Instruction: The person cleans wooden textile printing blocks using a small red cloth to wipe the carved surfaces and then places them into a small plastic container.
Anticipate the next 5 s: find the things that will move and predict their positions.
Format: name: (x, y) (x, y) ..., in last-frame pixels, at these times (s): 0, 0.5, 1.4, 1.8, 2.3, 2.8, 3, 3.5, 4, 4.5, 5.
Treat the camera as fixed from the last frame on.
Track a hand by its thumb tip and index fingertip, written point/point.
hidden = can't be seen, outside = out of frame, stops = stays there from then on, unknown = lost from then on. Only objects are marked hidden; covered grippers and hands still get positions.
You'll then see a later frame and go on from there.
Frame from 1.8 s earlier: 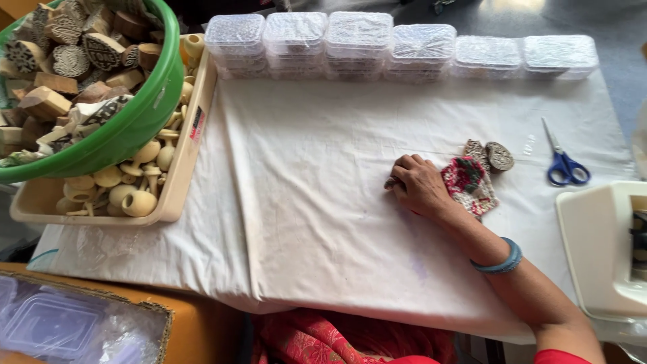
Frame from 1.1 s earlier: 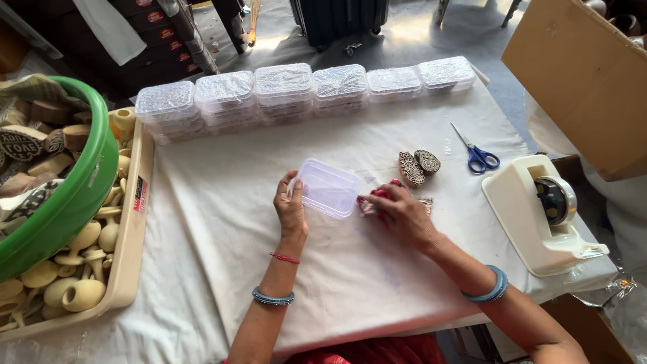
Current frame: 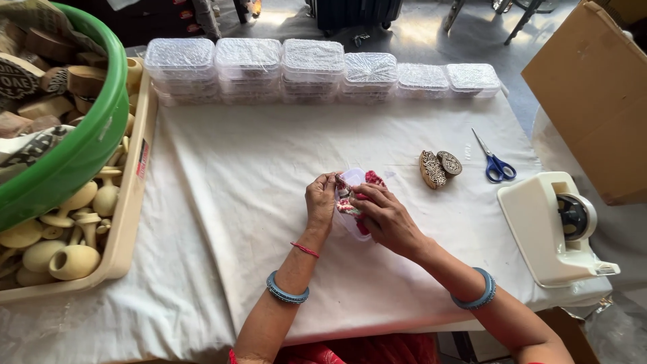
red patterned cloth: (359, 198) (347, 157) (353, 163) (355, 192) (368, 152) (360, 159) (368, 155) (375, 154) (382, 169) (391, 169) (379, 167)
clear plastic container with hinged lid: (355, 204) (364, 199) (353, 202) (356, 201) (359, 198) (337, 177) (343, 181) (346, 186) (357, 206) (356, 172) (345, 183)
left hand: (331, 172)/(341, 171) (341, 175)/(344, 164) (315, 165)/(341, 162) (306, 167)/(339, 163) (354, 184)/(338, 161) (316, 166)/(317, 154) (324, 168)/(327, 156) (327, 167)/(330, 153) (339, 175)/(346, 165) (336, 175)/(337, 167) (314, 173)/(319, 167)
right hand: (361, 215)/(350, 197) (353, 157)/(357, 153) (345, 177)/(342, 159) (339, 221)/(331, 198) (358, 155)/(364, 150) (362, 162)/(358, 150) (367, 156)/(363, 145) (374, 152)/(369, 146) (380, 173)/(376, 167) (400, 159)/(391, 155) (382, 170)/(379, 164)

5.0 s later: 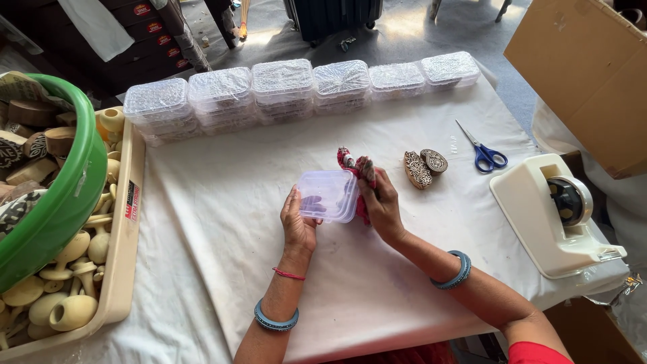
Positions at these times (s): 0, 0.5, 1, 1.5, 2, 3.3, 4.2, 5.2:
red patterned cloth: (360, 176) (359, 186) (361, 172) (348, 198) (352, 197) (375, 168) (347, 174) (363, 171)
clear plastic container with hinged lid: (328, 196) (322, 199) (345, 217) (321, 205) (345, 245) (338, 184) (348, 183) (334, 186)
left hand: (296, 190)/(302, 183) (290, 186)/(299, 181) (328, 197)/(337, 195) (301, 187)/(309, 185) (345, 222)/(347, 213) (320, 192)/(304, 172) (349, 202)/(323, 170) (331, 193)/(313, 177)
right hand: (361, 179)/(358, 173) (353, 192)/(350, 185) (361, 175)/(354, 169) (348, 193)/(344, 184) (350, 201)/(340, 190) (367, 168)/(370, 154) (353, 185)/(347, 165) (357, 185)/(356, 169)

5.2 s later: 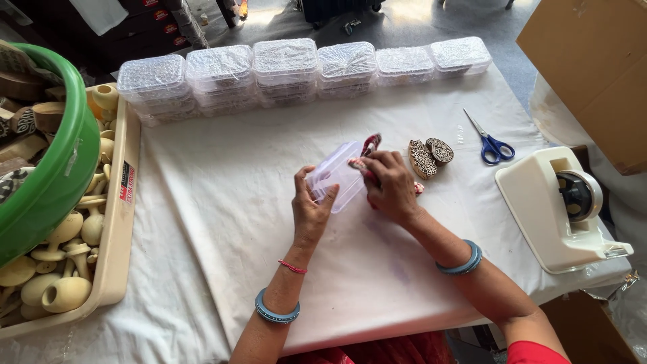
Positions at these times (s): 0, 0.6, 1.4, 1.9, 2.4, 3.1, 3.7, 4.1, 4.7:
red patterned cloth: (368, 162) (357, 158) (364, 163) (352, 169) (384, 169) (351, 176) (345, 213) (354, 184) (371, 188)
clear plastic container with hinged lid: (338, 177) (344, 177) (324, 167) (334, 168) (344, 173) (319, 176) (307, 176) (319, 177) (348, 195)
left hand: (335, 184)/(316, 166) (346, 190)/(333, 170) (297, 176)/(304, 170) (312, 178)/(318, 171) (322, 180)/(330, 173) (303, 176)/(315, 171) (288, 178)/(308, 171) (294, 176)/(312, 169) (327, 181)/(346, 181)
right hand: (362, 177)/(361, 160) (355, 171)/(352, 156) (367, 163)/(368, 148) (357, 182)/(353, 164) (385, 151)/(379, 152) (354, 179)/(357, 162) (325, 233)/(319, 224) (351, 188)/(349, 175) (378, 166)/(354, 167)

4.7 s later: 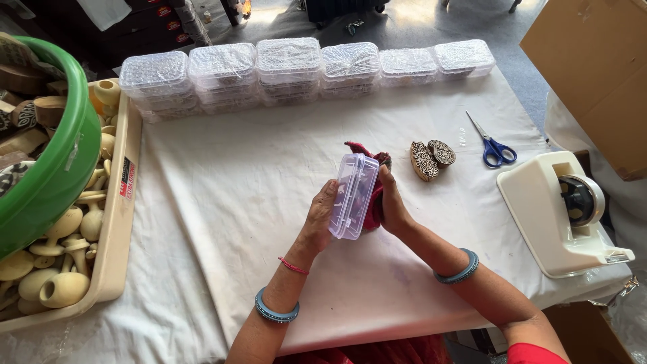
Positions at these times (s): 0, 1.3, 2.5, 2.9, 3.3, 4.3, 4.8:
red patterned cloth: (376, 190) (377, 181) (372, 173) (355, 185) (389, 178) (352, 172) (335, 212)
clear plastic container with hinged lid: (353, 196) (348, 178) (348, 182) (335, 180) (338, 183) (352, 195) (356, 190)
left hand: (333, 181)/(351, 182) (347, 194)/(342, 167) (340, 185)/(331, 166) (294, 172)/(311, 160) (288, 173)/(311, 163) (313, 174)/(329, 167) (303, 171)/(322, 167)
right hand: (383, 167)/(359, 168) (385, 147)/(378, 151) (376, 152)/(377, 143) (358, 192)/(354, 167) (386, 166)/(379, 150) (347, 157)/(352, 150) (326, 202)/(322, 194)

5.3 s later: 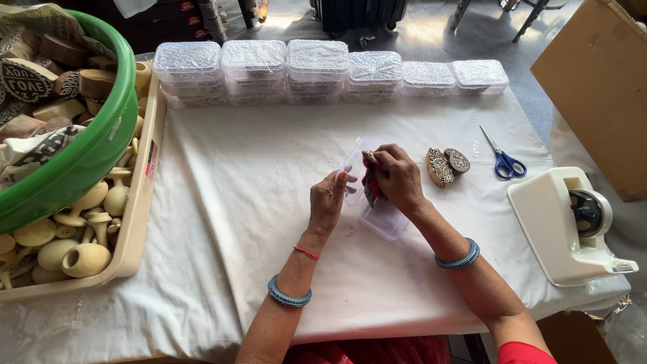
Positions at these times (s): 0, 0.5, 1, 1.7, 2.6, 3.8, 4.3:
red patterned cloth: (372, 181) (375, 170) (351, 175) (340, 198) (335, 206) (350, 200) (337, 222)
clear plastic container with hinged lid: (372, 197) (348, 173) (345, 182) (351, 169) (333, 163) stops
left hand: (346, 174)/(352, 168) (332, 169)/(339, 166) (331, 170)/(338, 165) (334, 171)/(335, 157) (318, 172)/(331, 158) (323, 172)/(337, 163) (316, 172)/(330, 160)
right hand: (375, 161)/(375, 153) (383, 159)/(382, 145) (350, 190)/(352, 164) (339, 208)/(339, 199) (343, 207)/(343, 194) (354, 191)/(350, 179) (342, 218)/(338, 211)

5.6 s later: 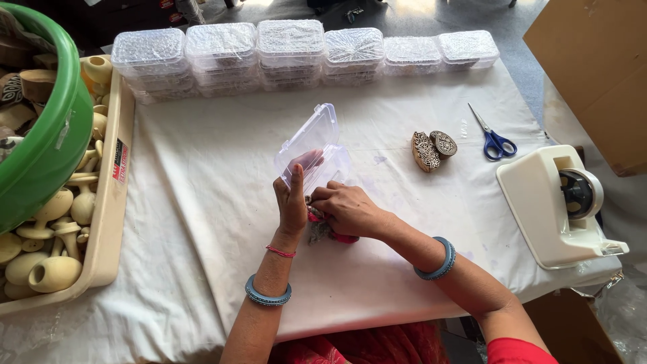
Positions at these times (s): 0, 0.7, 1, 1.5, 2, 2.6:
red patterned cloth: (326, 221) (335, 198) (328, 223) (350, 195) (322, 199) (327, 186)
right hand: (326, 215)/(315, 209) (338, 190)/(332, 180) (330, 218)/(319, 208) (356, 195)/(348, 187) (318, 200)/(311, 183) (329, 190)/(325, 153)

